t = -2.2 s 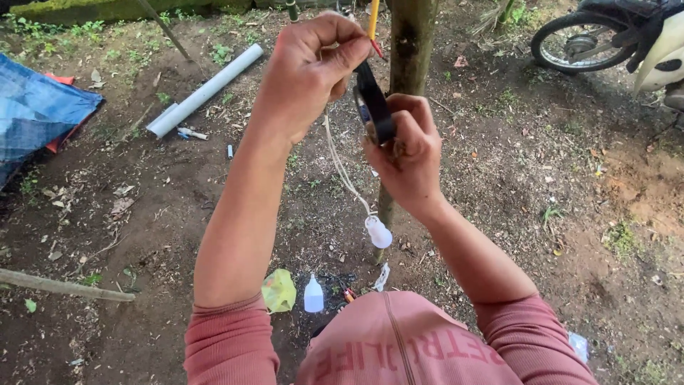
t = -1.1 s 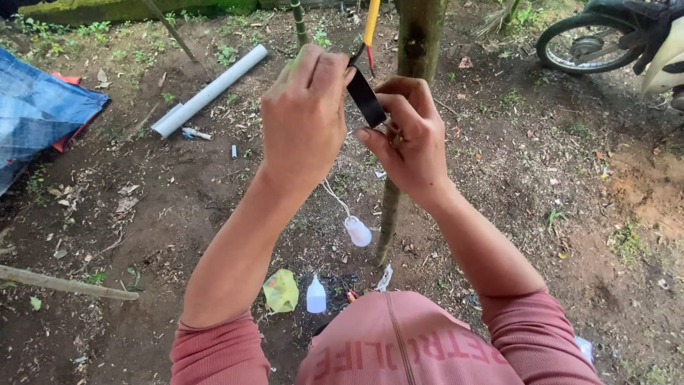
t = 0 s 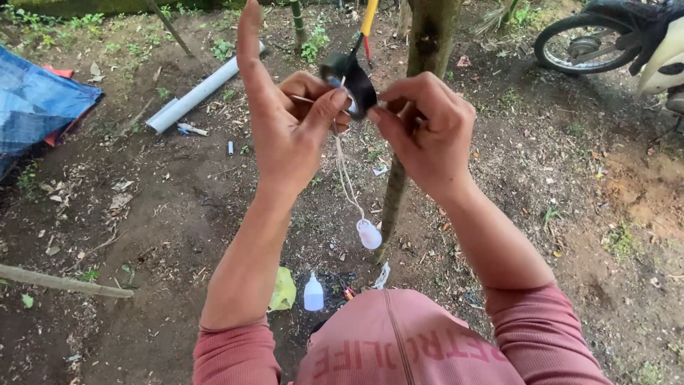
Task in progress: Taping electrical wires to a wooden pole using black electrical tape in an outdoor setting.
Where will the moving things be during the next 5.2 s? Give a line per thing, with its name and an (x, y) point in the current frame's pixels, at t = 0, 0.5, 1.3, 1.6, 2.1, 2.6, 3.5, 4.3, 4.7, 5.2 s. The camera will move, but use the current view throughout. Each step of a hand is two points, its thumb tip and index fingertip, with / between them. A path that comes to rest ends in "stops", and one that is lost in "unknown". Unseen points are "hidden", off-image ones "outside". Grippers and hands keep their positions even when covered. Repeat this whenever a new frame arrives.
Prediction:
black electrical tape roll: (349, 86) (333, 79) (348, 76) (351, 95) (341, 103) (410, 108) (426, 106) (370, 83) (381, 78) (380, 67)
red and yellow screwdriver: hidden (430, 79) (430, 52) (430, 42) (425, 87) (460, 140) (464, 133) (414, 108) (417, 120) (411, 156)
white lamp socket with wires: (369, 233) (348, 239) (361, 229) (372, 238) (378, 241) (365, 230) (344, 246) (342, 235) (352, 242) (344, 204)
yellow electrical cable: (369, 17) (377, 19) (400, 21) (400, 19) (395, 19) (415, 21) (412, 14) (375, 11) (386, 12) (392, 20)
left hand: (347, 89)/(252, 17) (368, 101)/(318, 89) (359, 99)/(335, 75) (370, 128)/(348, 109) (359, 132)/(329, 101) (395, 155)/(350, 69) (391, 93)/(386, 99) (347, 63)/(344, 61) (368, 80)/(362, 54) (370, 79)/(366, 54)
right hand: (376, 102)/(384, 100) (374, 78)/(368, 64) (385, 70)/(385, 75) (389, 67)/(392, 78) (370, 100)/(368, 95) (415, 119)/(424, 102) (415, 113)/(428, 99) (381, 124)/(395, 79) (409, 138)/(405, 90) (392, 117)/(384, 67)

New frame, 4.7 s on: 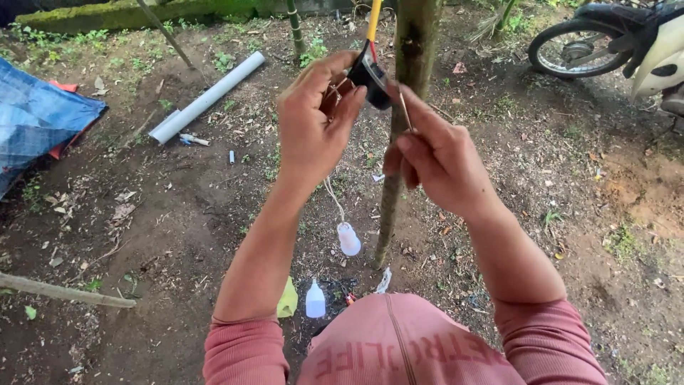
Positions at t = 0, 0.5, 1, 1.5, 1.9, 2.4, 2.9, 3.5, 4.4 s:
black electrical tape roll: (372, 81) (371, 71) (373, 69) (383, 94) (382, 111) (411, 125) (343, 244) (487, 168) hidden
red and yellow screwdriver: (407, 120) (403, 154) (392, 157) (399, 128) (422, 141) hidden hidden hidden hidden
white lamp socket with wires: (348, 238) (340, 202) (350, 240) (355, 208) (358, 220) (384, 230) (388, 200) (380, 237) (443, 210)
yellow electrical cable: (374, 20) (380, 28) (379, 24) (384, 22) (389, 21) (414, 20) outside (374, 10) (364, 5)
left hand: (360, 83)/(354, 60) (362, 83)/(357, 59) (369, 86)/(370, 71) (369, 83)/(370, 71) (378, 84)/(375, 85) (413, 74)/(408, 83) (388, 36)/(384, 44) (371, 81)/(371, 89) (382, 82)/(375, 82)
right hand: (400, 138)/(395, 92) (383, 118)/(374, 71) (379, 98)/(370, 85) (379, 138)/(388, 89) (388, 136)/(398, 109) (398, 148)/(415, 157) (348, 258)/(359, 251) (462, 197)/(470, 180) unknown

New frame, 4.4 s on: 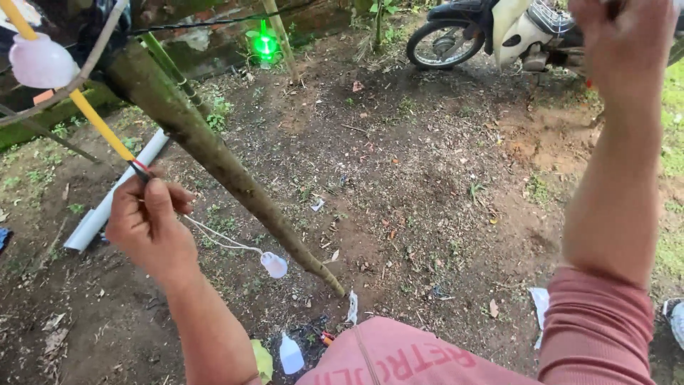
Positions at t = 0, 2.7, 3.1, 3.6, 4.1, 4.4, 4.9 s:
red and yellow screwdriver: hidden hidden hidden (224, 216) (221, 217) (232, 233) (245, 233)
white lamp socket with wires: (274, 264) (259, 286) (253, 305) (213, 311) (223, 325) (274, 302) (254, 310)
yellow electrical cable: (98, 123) (115, 128) (118, 127) (127, 130) (137, 136) (130, 152) (130, 152)
left hand: (150, 180)/(162, 174) (163, 196)/(164, 187) (172, 204)/(169, 200) (178, 217)/(153, 209) (206, 241)/(202, 221) (246, 266)/(247, 253) (246, 282)/(247, 272)

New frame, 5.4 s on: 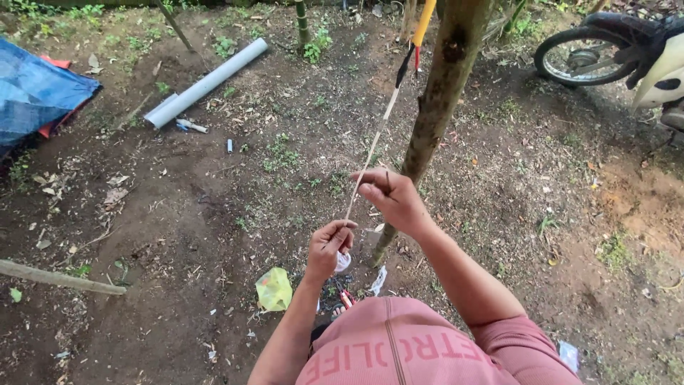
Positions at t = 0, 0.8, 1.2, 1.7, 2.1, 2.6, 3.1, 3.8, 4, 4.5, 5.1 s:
red and yellow screwdriver: (388, 182) (394, 203) hidden hidden hidden hidden (485, 29) (462, 111) (467, 119) (470, 129) (463, 144)
white lamp socket with wires: (341, 260) (349, 249) (368, 266) (375, 279) (379, 284) (377, 210) (388, 218) (396, 237) (395, 215) (397, 242) (410, 259)
white socket cap: hidden hidden hidden hidden hidden hidden hidden hidden hidden outside (464, 36)
yellow electrical cable: (424, 22) (424, 22) (424, 22) (424, 22) (424, 22) (429, 29) (419, 16) (451, 7) (461, 10) (461, 33) (468, 1)
left hand: (346, 228)/(356, 228) (356, 242)/(361, 240) (360, 237)/(364, 234) (370, 220)/(378, 223) (384, 194)/(393, 196) (401, 105)/(412, 79) (397, 3)/outside outside outside outside/(429, 3) (456, 28)/(462, 6)
right hand: (360, 186)/(351, 177) (367, 209)/(366, 204) (374, 260)/(372, 250) (373, 290)/(370, 271) (377, 294)/(372, 273) (444, 170)/(436, 157) (426, 26)/(410, 30) (426, 31)/(427, 55) (434, 39)/(427, 63) (442, 60)/(435, 67) (446, 90)/(425, 80)

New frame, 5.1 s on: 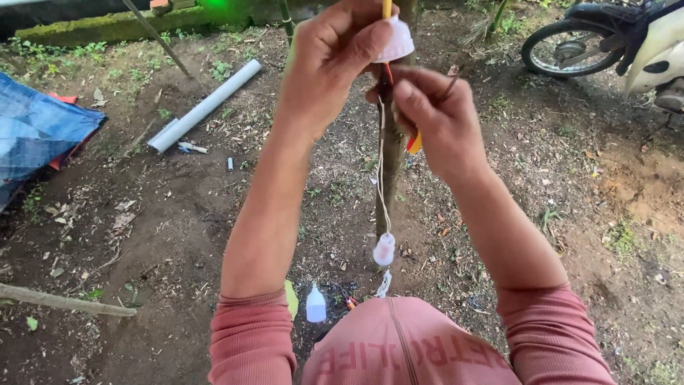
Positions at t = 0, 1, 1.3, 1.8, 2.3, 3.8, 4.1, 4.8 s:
red and yellow screwdriver: (417, 137) (409, 172) (409, 175) (403, 169) (406, 166) hidden hidden (448, 138)
white lamp socket with wires: (384, 249) (377, 235) (372, 235) (382, 241) (372, 222) (381, 237) (362, 219) (380, 235)
white socket cap: (392, 40) (398, 114) (400, 107) (399, 87) (399, 94) (397, 140) (393, 145) (383, 225)
yellow electrical cable: (387, 10) (400, 36) stops
left hand: (388, 33)/(393, 14) (397, 121)/(397, 98) (388, 102)/(399, 90) (387, 74)/(404, 66) (387, 76)/(409, 86) (393, 135)/(403, 127) (396, 138)/(399, 120) (384, 221)/(385, 216)
right hand: (393, 89)/(376, 82) (386, 139)/(377, 139) (389, 143)/(374, 151) (396, 126)/(383, 129) (391, 121)/(382, 125) (417, 151)/(412, 150) (389, 118)/(391, 108) (403, 134)/(394, 124)

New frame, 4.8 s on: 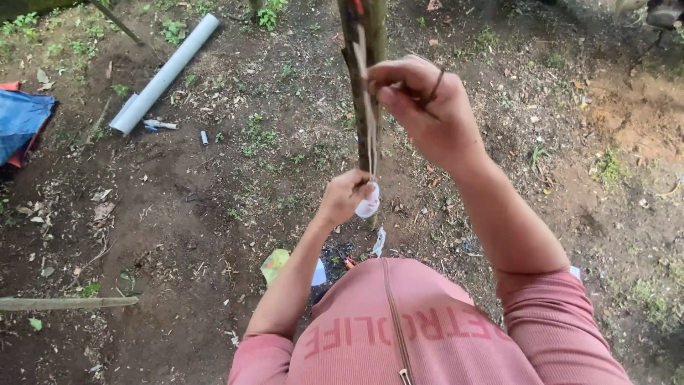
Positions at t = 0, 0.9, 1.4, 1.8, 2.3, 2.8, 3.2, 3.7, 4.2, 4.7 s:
red and yellow screwdriver: (434, 90) hidden hidden (449, 261) (462, 262) (490, 253) (526, 238) (575, 217) (629, 193) (613, 175)
white lamp socket with wires: (368, 203) (408, 220) (420, 220) (429, 234) (448, 231) (477, 220) (491, 242) (549, 244) (626, 173) (611, 147)
white socket cap: (370, 191) (389, 194) (401, 207) (412, 208) (435, 202) (455, 200) (468, 224) (506, 226) (613, 157) (612, 127)
left hand: (371, 187)/(371, 181) (384, 187)/(389, 186) (405, 198)/(401, 195) (415, 206)/(413, 190) (435, 201)/(436, 185) (464, 206)/(452, 182) (476, 224)/(463, 205) (514, 223)/(500, 208) (634, 163)/(606, 139) (648, 112)/(627, 107)
right hand: (380, 91)/(368, 80) (405, 238)/(406, 218) (418, 235)/(427, 212) (422, 234)/(420, 237) (444, 225)/(439, 221) (482, 232)/(463, 206) (477, 262)/(479, 228) (549, 263)/(542, 255) (597, 203)/(607, 150) (569, 172)/(592, 132)

